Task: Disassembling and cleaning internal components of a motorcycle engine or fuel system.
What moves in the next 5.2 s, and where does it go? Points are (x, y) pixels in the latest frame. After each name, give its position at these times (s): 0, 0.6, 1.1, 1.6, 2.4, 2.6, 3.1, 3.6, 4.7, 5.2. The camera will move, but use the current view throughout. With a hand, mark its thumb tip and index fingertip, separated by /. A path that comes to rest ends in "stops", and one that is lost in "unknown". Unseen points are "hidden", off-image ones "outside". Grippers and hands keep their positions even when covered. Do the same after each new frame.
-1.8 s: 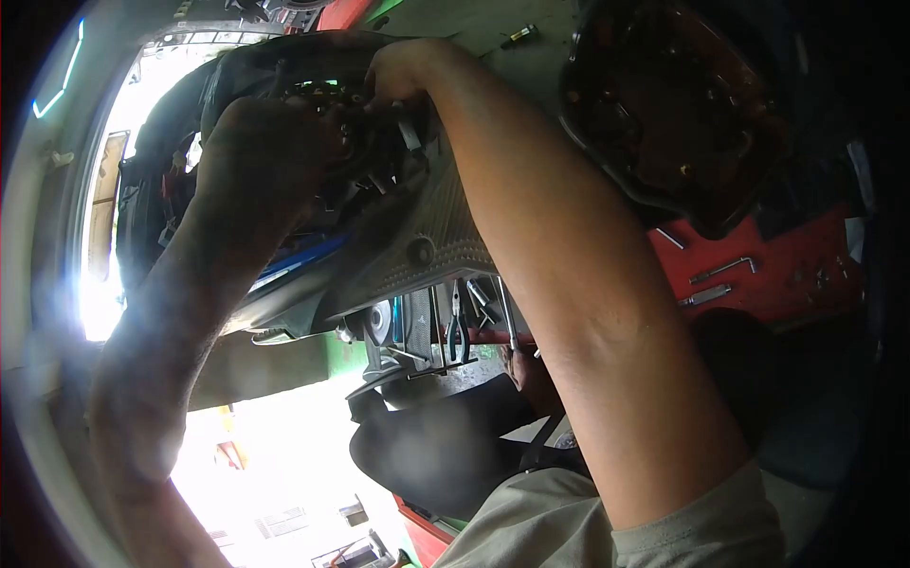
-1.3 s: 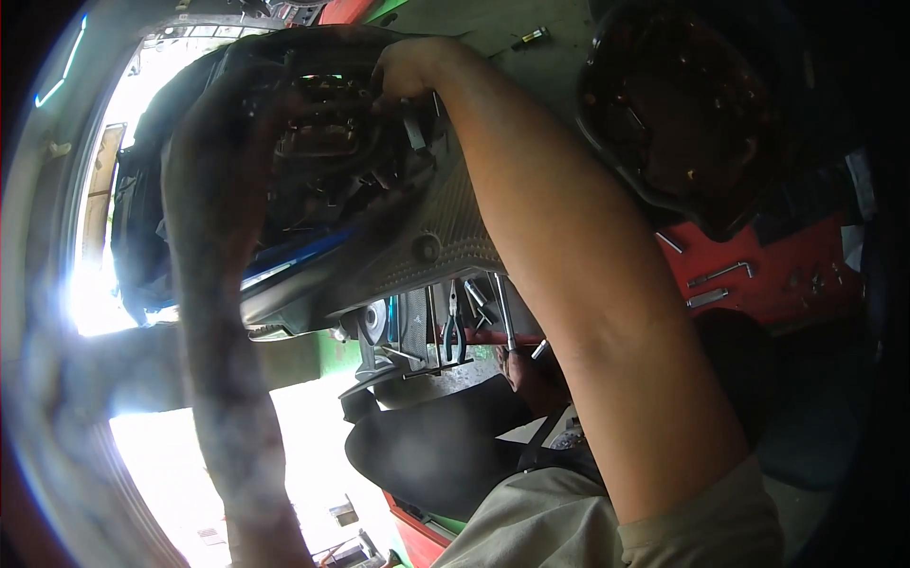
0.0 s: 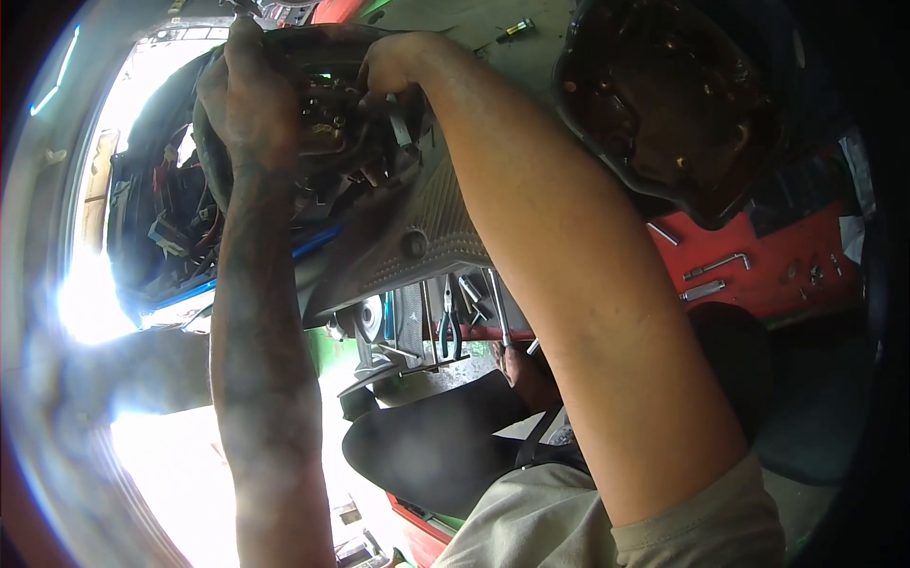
offset ring wrench: hidden (259, 165) (210, 298) (213, 294) (216, 292) (218, 291) (215, 293) (278, 136) (292, 93) (277, 127)
left hand: (245, 25)/(284, 58) (110, 245)/(170, 237) (123, 402)/(159, 388) (116, 400)/(153, 388) (122, 398)/(157, 386) (125, 397)/(159, 386) (124, 396)/(157, 385) (192, 168)/(201, 175) (221, 55)/(273, 85) (237, 31)/(275, 59)

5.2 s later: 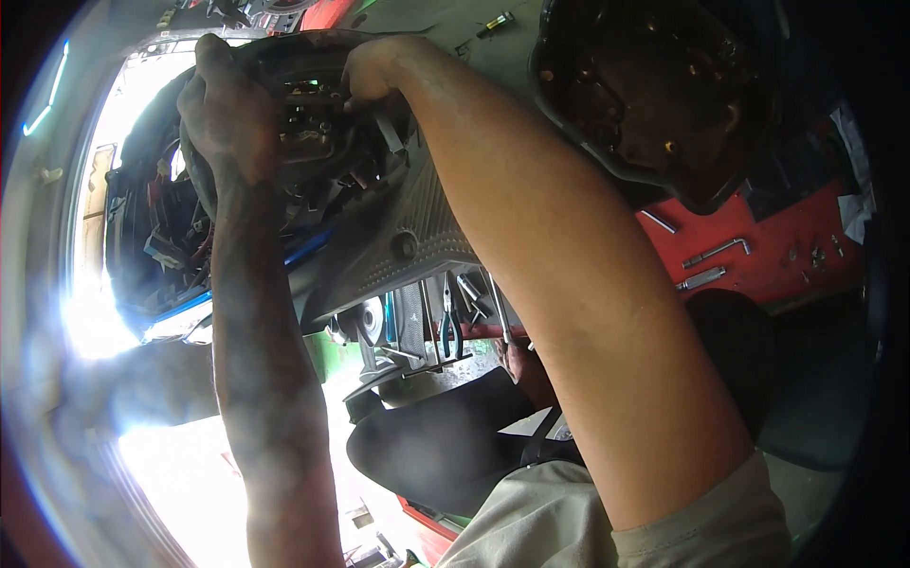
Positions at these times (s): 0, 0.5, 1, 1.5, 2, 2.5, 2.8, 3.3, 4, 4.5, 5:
offset ring wrench: (262, 136) (251, 175) (241, 218) (245, 384) (247, 381) (252, 380) (253, 386) (259, 386) (274, 387) (273, 386) (274, 373)
left hand: (218, 45)/(258, 69) (254, 52)/(251, 46) (96, 296)/(138, 277) (152, 458)/(176, 458) (147, 474)/(186, 472) (151, 473)/(193, 469) (154, 474)/(196, 469) (172, 464)/(193, 460) (233, 435)/(239, 442) (229, 431)/(231, 431) (224, 417)/(229, 417)

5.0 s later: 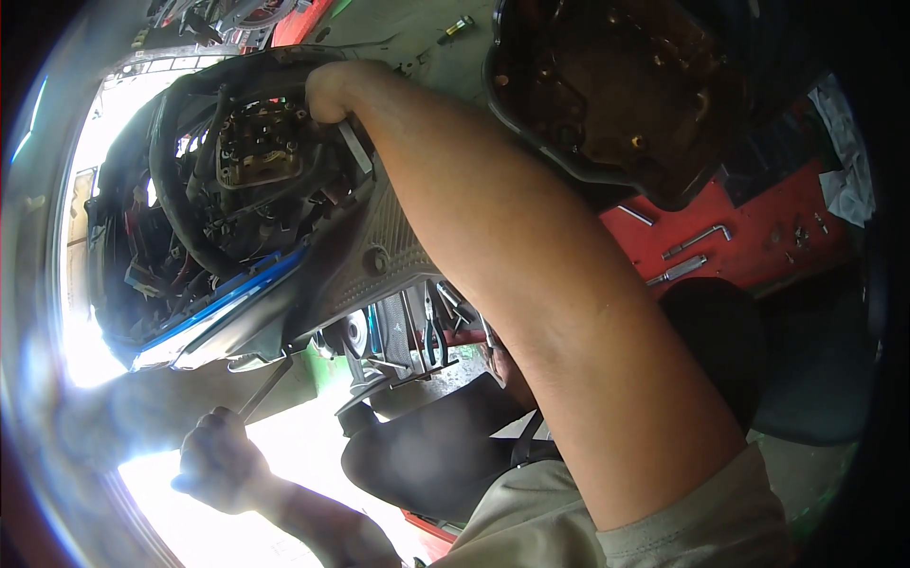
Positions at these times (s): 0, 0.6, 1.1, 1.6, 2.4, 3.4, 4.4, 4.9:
offset ring wrench: (262, 393) (277, 417) (260, 470) (269, 445) (247, 416) stops
metal feeler gauge: (355, 148) (371, 128) (276, 176) hidden hidden hidden (352, 129) hidden
left hand: (216, 440)/(221, 440) (230, 445)/(237, 452) (250, 454)/(257, 448) (274, 411)/(257, 392) (257, 405)/(263, 374) (259, 407)/(268, 370) (264, 409)/(274, 374) (263, 408)/(251, 381)
right hand: (318, 121)/(324, 112) (336, 84)/(337, 78) (217, 110)/(232, 95) (244, 442)/(226, 426) (341, 119)/(351, 101) (343, 118)/(347, 101) (312, 112)/(332, 92) (252, 398)/(239, 361)

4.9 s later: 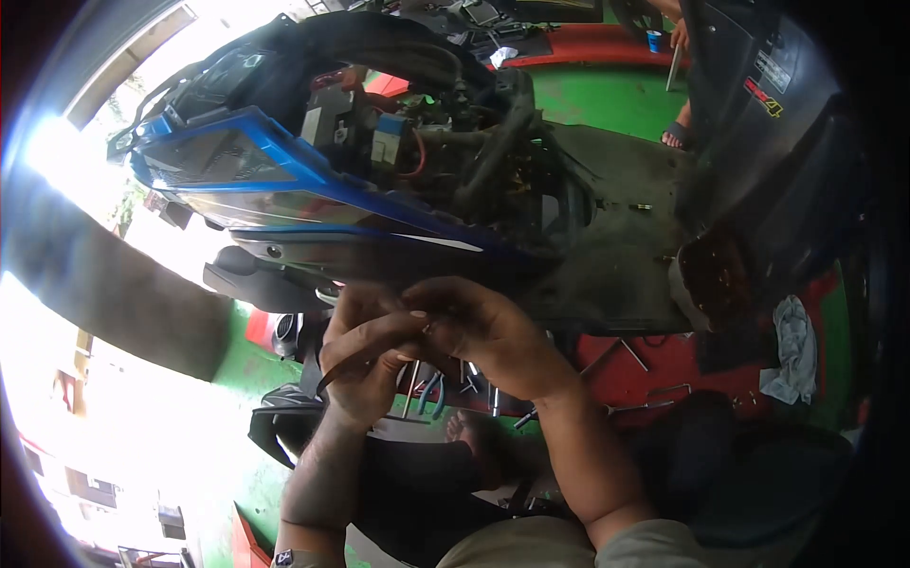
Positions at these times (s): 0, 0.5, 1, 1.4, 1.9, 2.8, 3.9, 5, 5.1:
offset ring wrench: (373, 349) (405, 335) hidden hidden hidden hidden hidden (565, 203) (558, 214)
metal feeler gauge: hidden hidden hidden hidden hidden (539, 160) (529, 152) (543, 151) (550, 144)
left hand: (428, 348)/(421, 316) (437, 349)/(416, 300) (515, 203)/(475, 168) (588, 70)/(566, 88) (576, 70)/(552, 94) (561, 59)/(524, 78) (560, 69)/(533, 79) (556, 247)/(565, 234) (545, 243)/(563, 226)
right hand: (433, 330)/(409, 291) (469, 309)/(452, 299) (576, 163)/(562, 162) (515, 170)/(509, 166) (518, 186)/(508, 183) (533, 179)/(517, 175) (526, 176)/(510, 183) (543, 170)/(526, 178) (562, 163)/(551, 169)

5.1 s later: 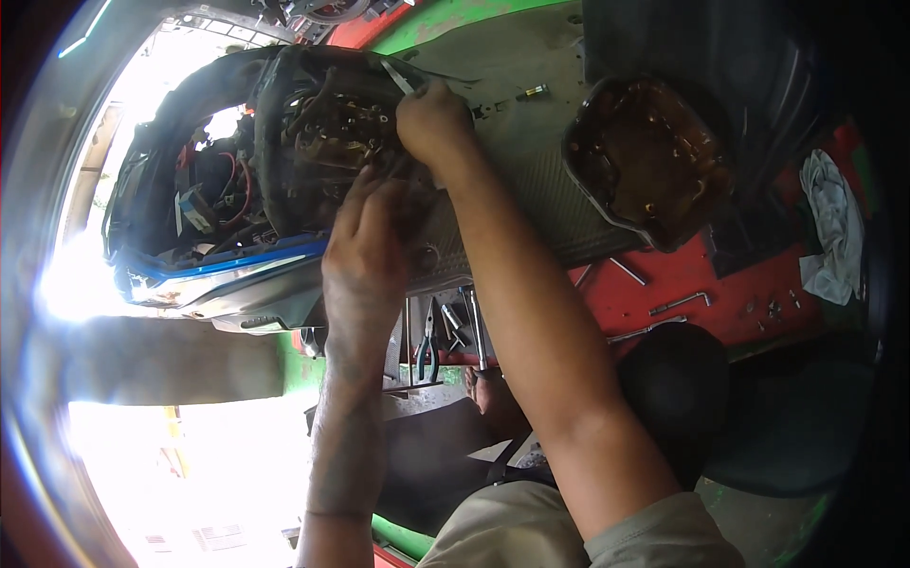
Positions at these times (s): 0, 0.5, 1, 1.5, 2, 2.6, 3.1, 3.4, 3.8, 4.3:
offset ring wrench: (380, 171) (307, 343) (318, 391) (333, 383) (339, 380) (335, 384) (362, 374) (366, 374) (356, 375) (413, 375)
metal feeler gauge: (397, 78) (406, 132) hidden hidden hidden hidden hidden hidden hidden hidden
left hand: (383, 209)/(393, 179) (220, 355)/(200, 334) (249, 374)/(238, 358) (266, 364)/(267, 353) (281, 358)/(295, 359) (279, 363)/(288, 358) (305, 373)/(322, 349) (312, 376)/(327, 352) (296, 369)/(311, 348) (370, 364)/(376, 352)
right hand: (417, 91)/(420, 100) (432, 112)/(428, 105) (400, 104)/(396, 98) (400, 111)/(395, 105) (392, 110)/(389, 104) (402, 121)/(395, 118) (386, 122)/(380, 118) (386, 123)/(382, 120) stops

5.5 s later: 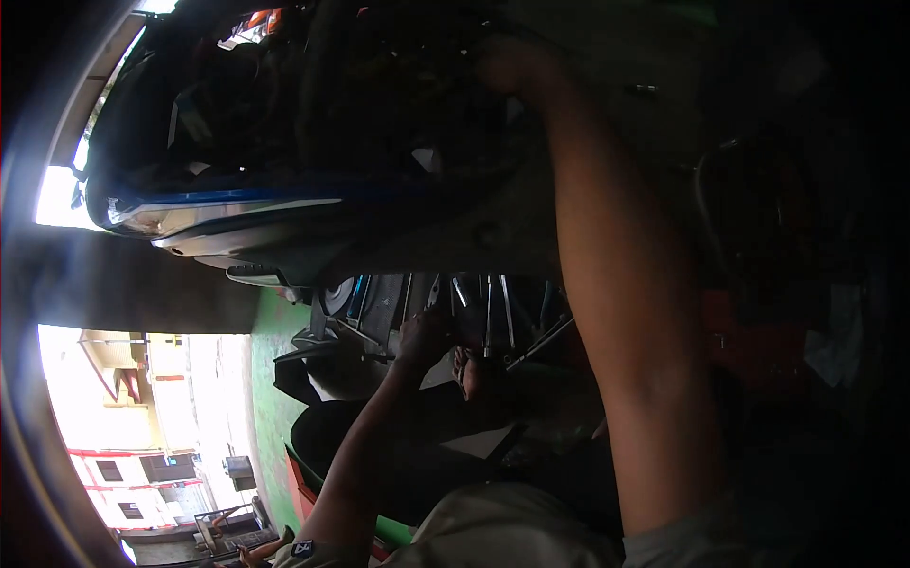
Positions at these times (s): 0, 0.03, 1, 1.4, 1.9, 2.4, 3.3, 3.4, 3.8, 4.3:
small T-handle valve adjusting tool: hidden hidden (386, 240) (394, 275) (492, 126) hidden hidden hidden hidden hidden
left hand: (459, 332)/(456, 320) (458, 333)/(457, 320) (375, 269)/(394, 261) (375, 297)/(369, 273) (434, 135)/(448, 104) (465, 47)/(472, 37) (453, 52)/(457, 42) (448, 55)/(453, 43) (456, 56)/(461, 43) (462, 52)/(467, 38)
right hand: (470, 75)/(466, 73) (466, 72)/(464, 71) (453, 72)/(457, 74) (455, 73)/(457, 75) (453, 72)/(450, 71) (451, 76)/(445, 71) (434, 54)/(428, 44) (430, 50)/(423, 41) (431, 42)/(428, 38) (438, 38)/(439, 38)

